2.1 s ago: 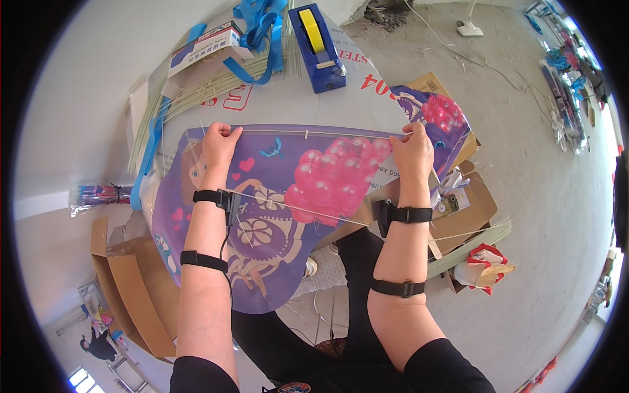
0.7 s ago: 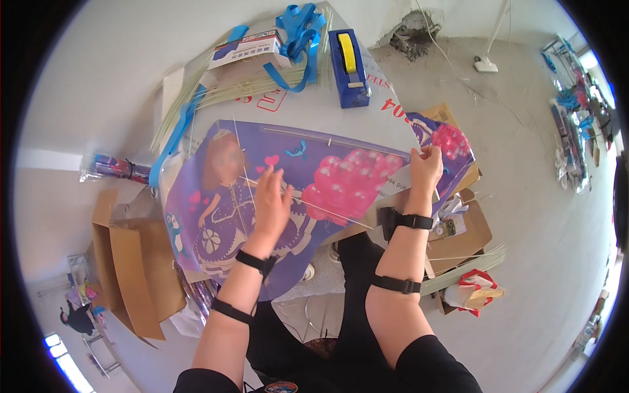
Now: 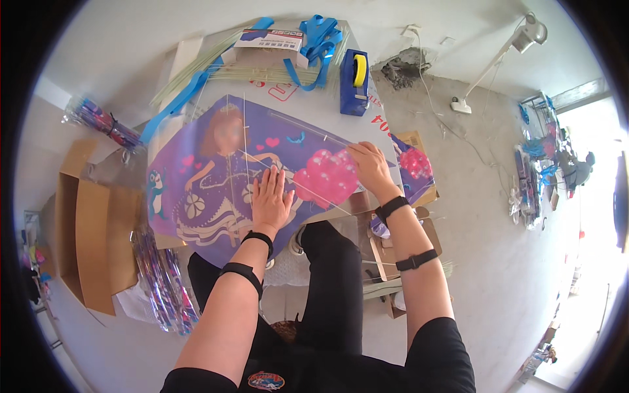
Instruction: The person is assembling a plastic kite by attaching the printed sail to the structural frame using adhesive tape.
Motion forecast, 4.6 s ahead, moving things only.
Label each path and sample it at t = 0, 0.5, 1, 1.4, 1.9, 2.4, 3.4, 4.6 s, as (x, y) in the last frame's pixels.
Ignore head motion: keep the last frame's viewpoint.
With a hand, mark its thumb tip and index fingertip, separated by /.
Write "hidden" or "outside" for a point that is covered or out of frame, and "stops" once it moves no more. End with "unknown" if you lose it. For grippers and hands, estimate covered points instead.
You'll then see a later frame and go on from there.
right hand: (359, 159)/(351, 150) (344, 152)/(333, 141) (357, 156)/(344, 147) (407, 181)/(394, 170) (344, 149)/(333, 140) (334, 147)/(325, 138) (342, 107)/(343, 101) (363, 106)/(366, 108)

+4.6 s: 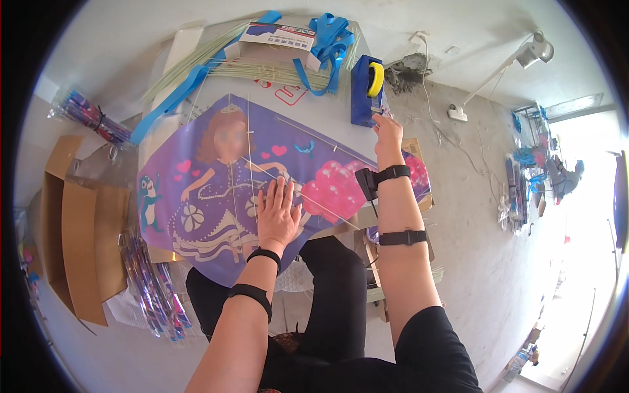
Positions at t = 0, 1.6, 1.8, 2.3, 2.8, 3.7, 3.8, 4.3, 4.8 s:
right hand: (373, 115)/(375, 117) (342, 150)/(352, 147) (342, 151)/(352, 147) (343, 151)/(353, 148) (344, 150)/(352, 148) (338, 147)/(346, 157) (338, 149)/(348, 158) (339, 147)/(348, 155) (355, 134)/(354, 143)

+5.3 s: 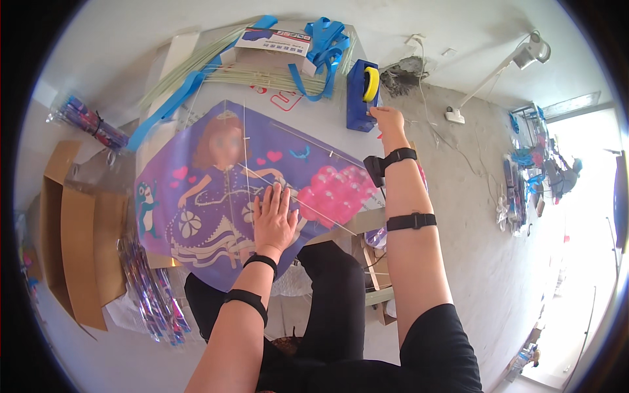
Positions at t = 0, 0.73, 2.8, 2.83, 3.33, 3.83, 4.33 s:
right hand: (370, 106)/(370, 113) (367, 119)/(366, 123) (329, 149)/(337, 145) (328, 149)/(337, 145) (332, 146)/(343, 141) (327, 150)/(348, 137) (325, 147)/(339, 149)

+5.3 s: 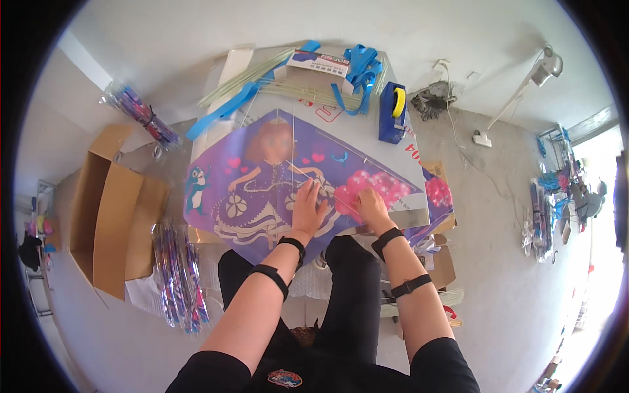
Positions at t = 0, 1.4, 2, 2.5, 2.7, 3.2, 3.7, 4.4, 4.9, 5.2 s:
purple princess kite sail: (280, 182) (285, 185) (343, 200) (343, 199) (342, 204) (337, 206) (349, 228) (347, 226) (342, 225) (342, 225)
thin stick kite frame: (292, 166) (263, 173) (330, 171) (342, 193) (343, 191) (347, 195) (352, 201) (341, 181) (336, 170) (341, 169)
left hand: (324, 201)/(317, 182) (269, 213)/(268, 215) (284, 208)/(283, 210) (294, 221)/(293, 221) (290, 218)/(288, 217) (287, 218)/(286, 219) (283, 216)/(283, 218) (276, 177)/(276, 176) (304, 170)/(307, 163) (334, 176)/(335, 166)
right hand: (354, 203)/(360, 199) (360, 198)/(364, 177) (417, 236)/(423, 218) (385, 223)/(392, 202) (386, 233)/(389, 213) (395, 223)/(392, 220) (404, 255)/(404, 253) (376, 183)/(377, 177) stops

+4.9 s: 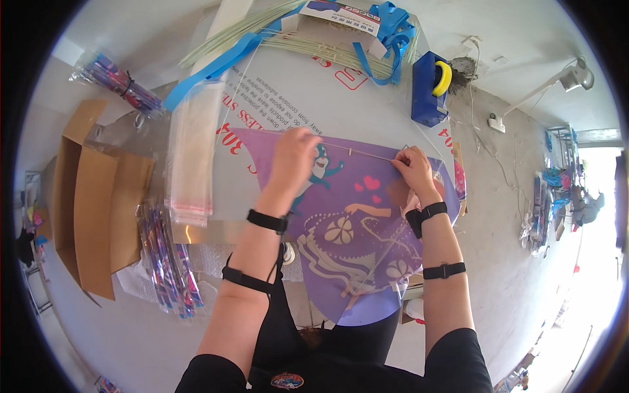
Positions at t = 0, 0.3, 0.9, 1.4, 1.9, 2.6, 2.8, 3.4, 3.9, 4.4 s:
thin stick kite frame: (352, 151) (358, 149) (339, 149) (343, 147) (339, 145) (336, 144) stops
left hand: (313, 150)/(317, 142) (350, 159)/(352, 147) (318, 152)/(321, 147) (321, 149)/(321, 144) stops

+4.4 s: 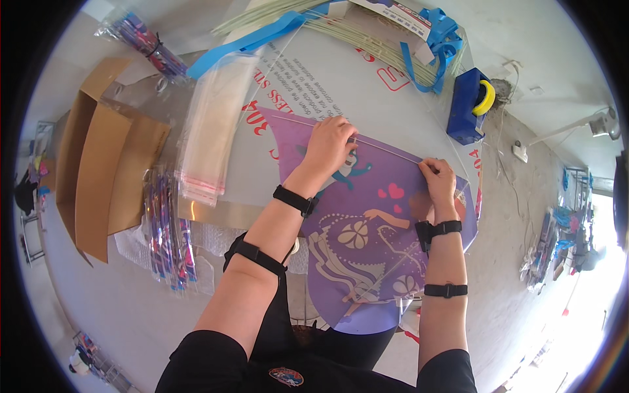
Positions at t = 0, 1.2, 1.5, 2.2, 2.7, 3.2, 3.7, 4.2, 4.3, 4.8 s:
left hand: (353, 145)/(353, 136) (306, 144)/(313, 122) (309, 146)/(316, 124) (309, 145)/(314, 125) (314, 143)/(317, 123) (337, 152)/(344, 133) (342, 155)/(353, 138) (342, 151)/(352, 135) (340, 148)/(349, 129) (343, 151)/(351, 137)
right hand: (421, 166)/(423, 165) (423, 164)/(428, 166) (425, 166)/(431, 169) (423, 165)/(429, 170) (423, 164)/(430, 169) (422, 165)/(429, 170) (422, 166)/(429, 170) (422, 166)/(429, 170) (424, 164)/(429, 168) (457, 166)/(458, 164)

